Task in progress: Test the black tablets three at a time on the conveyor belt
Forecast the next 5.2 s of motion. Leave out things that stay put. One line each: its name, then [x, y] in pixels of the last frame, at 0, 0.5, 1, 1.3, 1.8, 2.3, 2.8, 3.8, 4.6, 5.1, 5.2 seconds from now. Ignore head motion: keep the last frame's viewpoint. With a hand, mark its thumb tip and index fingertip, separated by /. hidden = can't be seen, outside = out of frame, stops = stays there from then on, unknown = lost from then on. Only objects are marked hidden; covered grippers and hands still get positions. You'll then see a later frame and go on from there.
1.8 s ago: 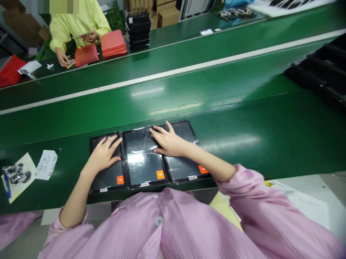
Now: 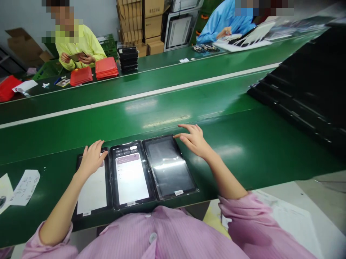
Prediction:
left hand: [106, 150]/[104, 142] [108, 137]/[105, 150] [139, 136]/[138, 136] [144, 145]/[143, 139] [135, 145]/[139, 135] [103, 153]/[108, 146] [89, 193]/[98, 184] [92, 192]/[97, 176] [109, 155]/[111, 147] [109, 160]/[109, 150] [110, 158]/[108, 150]
right hand: [178, 138]/[172, 140] [182, 127]/[172, 130] [173, 131]/[169, 134] [176, 129]/[168, 136] [166, 139]/[169, 131] [171, 134]/[170, 129] [151, 192]/[143, 175] [145, 180]/[142, 166] [179, 148]/[178, 145] stops

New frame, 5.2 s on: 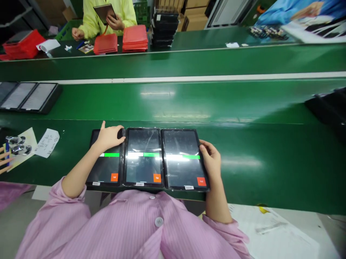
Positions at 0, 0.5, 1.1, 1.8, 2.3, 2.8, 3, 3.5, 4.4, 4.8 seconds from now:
left hand: [125, 137]/[124, 129] [124, 134]/[123, 131] [151, 142]/[160, 138] [151, 144]/[161, 135] [85, 172]/[84, 167] [89, 174]/[84, 170] [89, 174]/[85, 169] [88, 173]/[85, 169] [92, 170]/[90, 160] [126, 184]/[130, 172]
right hand: [200, 145]/[199, 142] [200, 145]/[199, 141] [201, 145]/[199, 141] [201, 145]/[199, 141] [181, 170]/[181, 157] [167, 176]/[168, 153] [168, 175]/[168, 151] [129, 187]/[124, 175] [159, 180]/[156, 173] [179, 183]/[172, 183]

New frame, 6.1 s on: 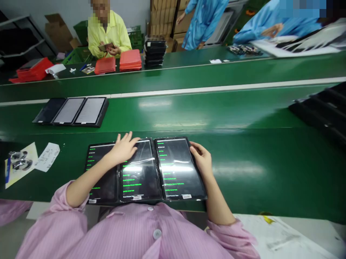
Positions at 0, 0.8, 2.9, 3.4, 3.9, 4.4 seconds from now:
black tray of three tablets: [139, 170] [139, 170] [266, 156] [265, 151] stops
left hand: [135, 147]/[138, 139] [160, 153]/[157, 143] [138, 135]/[142, 132] [135, 138]/[139, 137] [134, 139]/[139, 138] [111, 131]/[113, 130]
right hand: [189, 147]/[189, 143] [189, 147]/[192, 140] [330, 237]/[312, 233] outside [151, 126]/[152, 127] [149, 114]/[144, 121]

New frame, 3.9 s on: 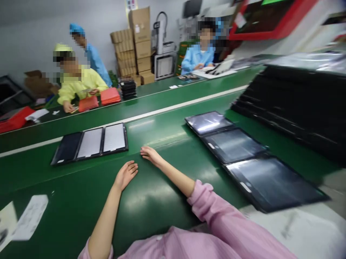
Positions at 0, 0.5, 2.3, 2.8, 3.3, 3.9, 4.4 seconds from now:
black tray of three tablets: [90, 143] [90, 143] [149, 190] [148, 189] [144, 190] stops
left hand: [128, 164]/[132, 162] [104, 163]/[105, 161] [118, 182]/[124, 173] [97, 193]/[94, 176] [78, 220]/[79, 204] [90, 208]/[95, 190] [129, 204]/[130, 192]
right hand: [141, 148]/[142, 148] [136, 138]/[134, 145] unknown

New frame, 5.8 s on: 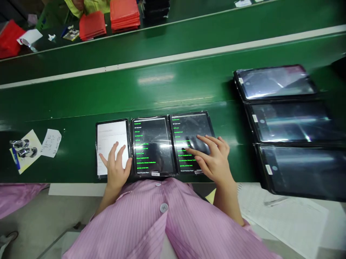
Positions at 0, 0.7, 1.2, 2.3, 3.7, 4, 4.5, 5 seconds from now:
left hand: [129, 157]/[125, 147] [100, 137]/[96, 126] [91, 147]/[89, 135] [145, 171]/[141, 152] [146, 156]/[144, 146] [149, 162]/[144, 145] [108, 157]/[99, 145] [103, 148]/[100, 131]
right hand: [195, 154]/[186, 150] [195, 153]/[187, 148] [202, 154]/[194, 147] [194, 153]/[186, 152] [211, 148]/[201, 142] [206, 148]/[197, 143] [204, 146]/[194, 141] [177, 134]/[173, 123]

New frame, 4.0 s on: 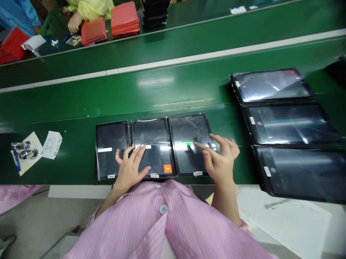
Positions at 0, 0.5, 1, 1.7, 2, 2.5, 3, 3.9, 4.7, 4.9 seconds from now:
left hand: [148, 164]/[143, 147] [108, 159]/[99, 147] [103, 150]/[100, 133] [121, 148]/[122, 129] [109, 145]/[111, 135] [117, 136]/[117, 127] [119, 126]/[117, 121] [141, 113]/[136, 115] [170, 123]/[167, 115] [164, 118]/[164, 113]
right hand: [204, 150]/[195, 145] [202, 148]/[193, 143] [175, 136]/[171, 125] [166, 132]/[165, 123] [197, 125]/[193, 118] [163, 134]/[158, 123] [208, 115]/[199, 117] [231, 105]/[211, 107] [229, 104]/[203, 114] [219, 105]/[202, 112]

